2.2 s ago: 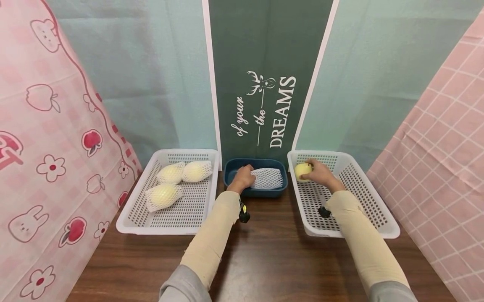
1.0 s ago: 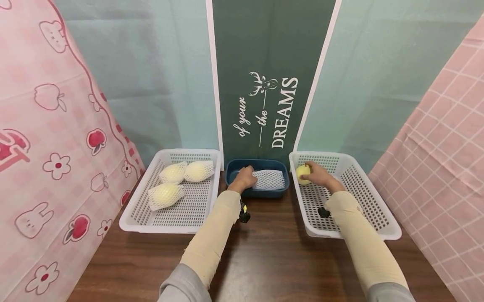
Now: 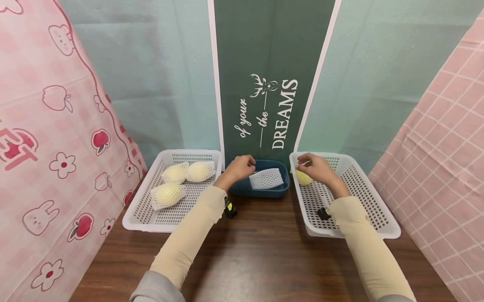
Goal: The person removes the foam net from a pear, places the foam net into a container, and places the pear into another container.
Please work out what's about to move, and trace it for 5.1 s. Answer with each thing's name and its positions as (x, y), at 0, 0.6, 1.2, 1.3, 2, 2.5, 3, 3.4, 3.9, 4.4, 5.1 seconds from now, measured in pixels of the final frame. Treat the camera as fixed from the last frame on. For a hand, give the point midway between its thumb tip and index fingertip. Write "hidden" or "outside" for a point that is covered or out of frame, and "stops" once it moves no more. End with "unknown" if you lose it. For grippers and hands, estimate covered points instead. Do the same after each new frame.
left hand: (260, 166) (258, 163) (247, 166) (245, 166) (222, 167) (200, 172) (184, 173) (180, 174) (177, 179) (180, 192) (181, 193)
right hand: (304, 163) (291, 166) (269, 177) (265, 178) (240, 190) (228, 194) (223, 196) (219, 199) stops

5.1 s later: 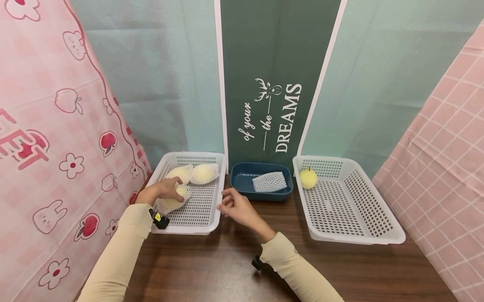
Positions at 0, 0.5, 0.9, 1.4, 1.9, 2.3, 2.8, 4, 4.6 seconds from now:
yellow pear: (172, 198) (174, 197) (174, 195) (176, 189) (184, 183) (193, 176) (198, 176) (213, 179) (222, 182)
white foam net: (172, 200) (173, 200) (173, 198) (176, 193) (183, 186) (193, 179) (199, 179) (215, 178) (223, 181)
left hand: (185, 195) (183, 196) (184, 190) (187, 185) (194, 182) (202, 173) (209, 173) (224, 174) (234, 178)
right hand: (223, 203) (223, 203) (223, 203) (223, 203) (224, 203) (224, 203) (224, 203) (231, 193) (238, 189)

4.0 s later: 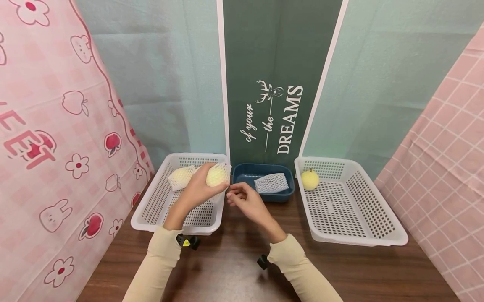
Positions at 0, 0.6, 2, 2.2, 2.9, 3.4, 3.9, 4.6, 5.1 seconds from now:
yellow pear: (216, 178) (225, 181) (247, 186) (250, 187) stops
white foam net: (217, 177) (226, 180) (248, 185) (251, 186) stops
left hand: (226, 175) (236, 178) (255, 185) (257, 187) (254, 187) (260, 185) (261, 185) (258, 184) (259, 188)
right hand: (233, 193) (240, 189) (262, 192) (264, 193) (266, 192) (267, 192) (266, 193) (275, 185) (281, 176)

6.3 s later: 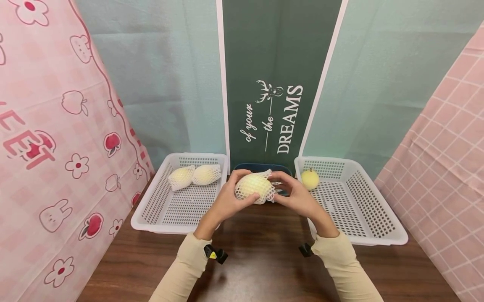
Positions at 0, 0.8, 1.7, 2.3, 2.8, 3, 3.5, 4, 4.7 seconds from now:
yellow pear: (255, 188) (262, 188) (268, 182) (269, 181) (271, 179) (273, 179) (275, 177) (277, 175) (283, 172)
white foam net: (255, 188) (259, 189) (262, 183) (263, 181) (264, 179) (266, 179) (267, 177) stops
left hand: (259, 185) (264, 185) (259, 179) (258, 181) (258, 178) (258, 178) (258, 175) (259, 173) (257, 171)
right hand: (274, 187) (271, 189) (277, 183) (280, 182) (282, 180) (284, 179) (286, 177) (287, 174) (290, 171)

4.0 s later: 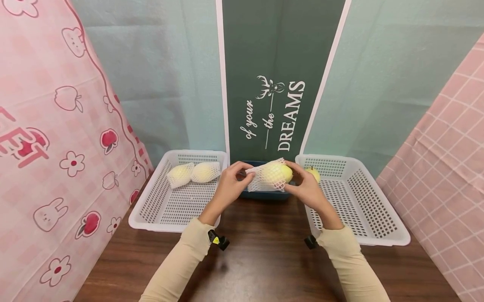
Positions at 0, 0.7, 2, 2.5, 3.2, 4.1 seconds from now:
yellow pear: (278, 174) (283, 171) (298, 166) (305, 165) (319, 166) (332, 172)
left hand: (259, 172) (258, 170) (259, 169) (263, 166) stops
right hand: (288, 174) (291, 170) (305, 164) (313, 163) (327, 163) (338, 168)

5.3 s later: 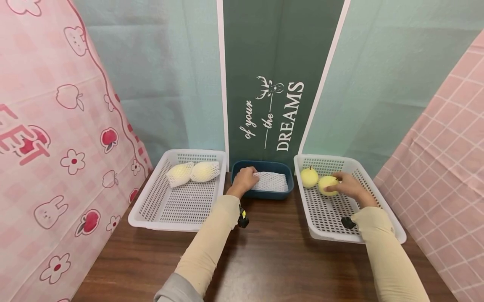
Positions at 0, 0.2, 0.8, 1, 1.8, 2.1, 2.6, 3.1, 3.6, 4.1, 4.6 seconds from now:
left hand: (262, 176) (262, 177) (260, 187) (260, 188) (260, 181) (259, 181) (260, 174) (257, 171) (256, 168) (250, 168) (241, 169)
right hand: (336, 184) (335, 185) (335, 186) (335, 186) (337, 184) (337, 183) (338, 178) (337, 175) (328, 174) (315, 177) (300, 183)

